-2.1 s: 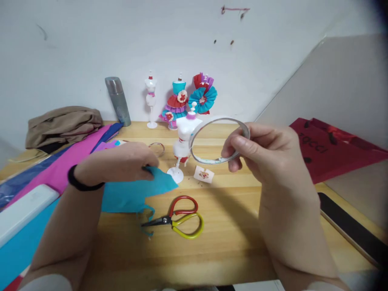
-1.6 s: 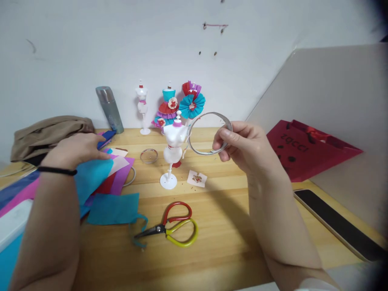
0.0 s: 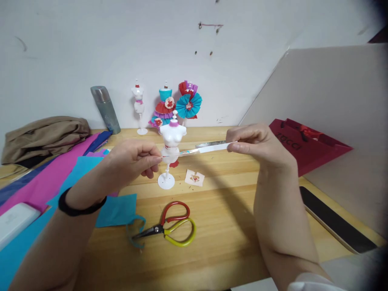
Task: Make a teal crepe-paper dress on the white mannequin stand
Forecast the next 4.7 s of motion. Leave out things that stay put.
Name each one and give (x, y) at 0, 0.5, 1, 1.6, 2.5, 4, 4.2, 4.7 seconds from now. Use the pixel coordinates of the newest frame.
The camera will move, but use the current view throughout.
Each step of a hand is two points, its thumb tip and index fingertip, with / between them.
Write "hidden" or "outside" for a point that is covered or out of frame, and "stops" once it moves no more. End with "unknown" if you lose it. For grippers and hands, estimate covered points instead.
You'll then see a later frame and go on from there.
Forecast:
white mannequin stand: (171, 147) (171, 147) (171, 147) (170, 149) (179, 154) (190, 159) (190, 158) (181, 155)
thin white tape roll: (216, 146) (214, 147) (211, 146) (208, 144) (199, 134) hidden (181, 130) (202, 138)
left hand: (160, 159)/(156, 170) (160, 154)/(157, 161) (165, 151)/(161, 157) (166, 150)/(159, 155) (178, 152)/(170, 152) (189, 156)/(186, 154) (188, 156)/(189, 155) (186, 153)/(181, 147)
right hand: (225, 147)/(231, 155) (220, 153)/(231, 157) (216, 153)/(231, 156) (212, 149)/(225, 153) (192, 131)/(205, 143) unknown

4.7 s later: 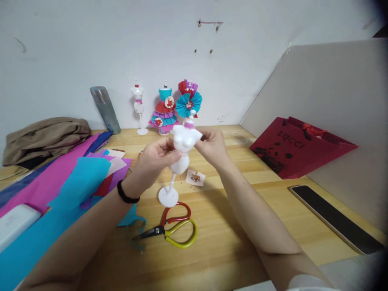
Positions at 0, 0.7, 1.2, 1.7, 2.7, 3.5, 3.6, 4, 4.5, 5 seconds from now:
white mannequin stand: (181, 155) (168, 146) (161, 141) (174, 151) (174, 152) (173, 147) (173, 148) (166, 147) (133, 135) (133, 125)
thin white tape roll: (202, 137) (197, 137) (182, 134) (189, 142) hidden hidden hidden hidden (164, 128) (158, 121)
white tape backing strip: hidden hidden hidden hidden hidden hidden hidden (181, 143) (184, 139) (173, 144)
left hand: (186, 153)/(181, 147) (168, 139)/(172, 136) (162, 134)/(164, 132) (178, 147)/(176, 144) (181, 152)/(173, 146) (180, 153)/(173, 147) (180, 154)/(174, 148) (171, 145)/(168, 141) (128, 119)/(132, 126) (129, 114)/(134, 118)
right hand: (187, 136)/(198, 144) (210, 133)/(213, 146) (194, 131)/(192, 128) (190, 145)/(184, 147) (186, 148)/(186, 147) (184, 143)/(188, 145) (185, 145)/(187, 145) (191, 144)/(194, 147) (197, 143)/(199, 143) (176, 233)/(165, 220)

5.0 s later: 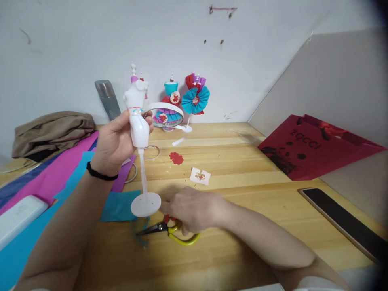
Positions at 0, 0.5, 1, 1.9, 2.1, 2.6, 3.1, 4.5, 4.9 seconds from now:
white mannequin stand: (138, 120) (126, 113) (123, 112) (137, 120) (144, 125) (135, 122) (131, 120) (145, 128) (143, 126)
thin white tape roll: (164, 116) (152, 110) (152, 110) (162, 115) (170, 121) (166, 117) (161, 114) (171, 124) (169, 123)
red and yellow scissors: (173, 226) (179, 211) (207, 173) (204, 150) (201, 150) (199, 168) (161, 223) (166, 220) (166, 220)
white tape backing strip: (178, 141) (167, 141) (171, 141) hidden hidden (155, 179) (155, 179) (198, 166) (192, 183)
left hand: (134, 108)/(139, 112) (118, 106)/(123, 104) (113, 105)/(120, 106) (130, 109)/(134, 111) (138, 114)/(142, 117) (128, 111)/(132, 116) (122, 109)/(129, 113) (139, 115)/(143, 121) (137, 115)/(140, 120)
right hand: (179, 230)/(168, 217) (186, 215)/(168, 206) (205, 188)/(200, 175) (198, 124)/(183, 151) (195, 124)/(183, 149) (189, 174)/(187, 178) (164, 225)/(165, 222) (205, 178)/(200, 170) (206, 178)/(199, 181)

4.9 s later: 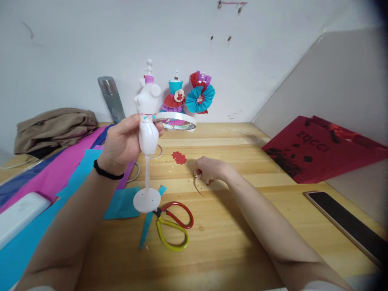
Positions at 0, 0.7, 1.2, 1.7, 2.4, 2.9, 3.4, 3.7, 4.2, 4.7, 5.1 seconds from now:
white mannequin stand: (148, 124) (150, 126) (151, 129) (159, 132) (172, 141) (177, 140) (182, 144) (189, 147) (191, 148) (191, 149) (181, 146)
thin white tape roll: (175, 121) (177, 120) (178, 124) (184, 128) (192, 137) (204, 132) (201, 132) (203, 131) stops
small white paper with brown bits: (199, 174) (347, 111) (340, 115) (333, 119) stops
left hand: (142, 113)/(145, 118) (145, 112)/(147, 117) (145, 118)/(149, 120) (154, 121)/(158, 123) (171, 132)/(178, 129) (179, 132)/(182, 133) (185, 136)/(187, 138) (192, 141)/(194, 142) (194, 143)/(192, 155) (198, 148)/(194, 150) (197, 153)/(189, 144)
right hand: (209, 179)/(202, 181) (344, 109)/(340, 107) unknown

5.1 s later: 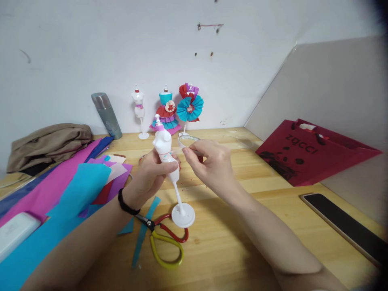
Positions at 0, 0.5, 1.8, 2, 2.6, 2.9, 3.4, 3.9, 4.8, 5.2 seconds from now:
white mannequin stand: (167, 159) (165, 165) (166, 158) (166, 159) (162, 157) (161, 155) (160, 155) (140, 141) (125, 136) (135, 140)
thin white tape roll: (190, 141) (190, 145) (182, 154) (183, 155) (184, 152) (183, 151) (180, 152) (163, 138) (147, 131) (156, 135)
red and yellow scissors: (162, 234) (162, 234) (162, 234) (162, 234) (162, 234) (162, 234) (162, 234) (162, 234) (157, 227) (187, 193)
small teal crepe-paper rectangle: (127, 227) (127, 227) (127, 227) (127, 227) (127, 227) (127, 227) (127, 227) (127, 227) (127, 227) (135, 192)
left hand: (182, 166)/(176, 156) (175, 173)/(177, 163) (172, 167)/(178, 153) (173, 169)/(176, 155) (165, 160)/(172, 159) (165, 156)/(176, 146) (164, 150)/(173, 158) (157, 148)/(153, 151) (141, 136)/(140, 135) (151, 140)/(148, 149)
right hand: (185, 148)/(193, 164) (184, 152)/(191, 169) (188, 151)/(188, 159) (190, 153)/(189, 163) (210, 139)/(190, 156) (196, 146)/(183, 154) (186, 152)/(180, 156) (187, 152)/(188, 159) (172, 233)/(157, 226) (186, 221)/(170, 190)

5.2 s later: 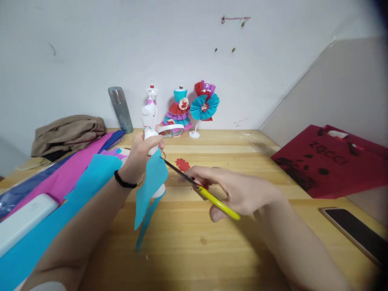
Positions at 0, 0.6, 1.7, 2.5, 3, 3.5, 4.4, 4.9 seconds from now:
white mannequin stand: (150, 134) (153, 136) (167, 141) (163, 140) (143, 128) (151, 133) (164, 143) (166, 145)
thin white tape roll: (171, 130) (174, 131) hidden (180, 132) (164, 123) (187, 137) (214, 153) (208, 158)
red and yellow scissors: (202, 191) (212, 175) (197, 172) (196, 170) (207, 197) (193, 203) stops
small teal crepe-paper rectangle: (150, 184) (149, 225) stops
left hand: (166, 135)/(162, 144) (168, 140)/(164, 146) (181, 150)/(175, 146) (181, 148)/(174, 144) (163, 132)/(160, 126) unknown
right hand: (199, 219)/(183, 187) (203, 174)/(189, 177) (189, 157)/(180, 170) (196, 154)/(178, 171) (191, 208)/(197, 199) (192, 182)/(197, 184) (226, 157)/(221, 159) (215, 163)/(213, 165)

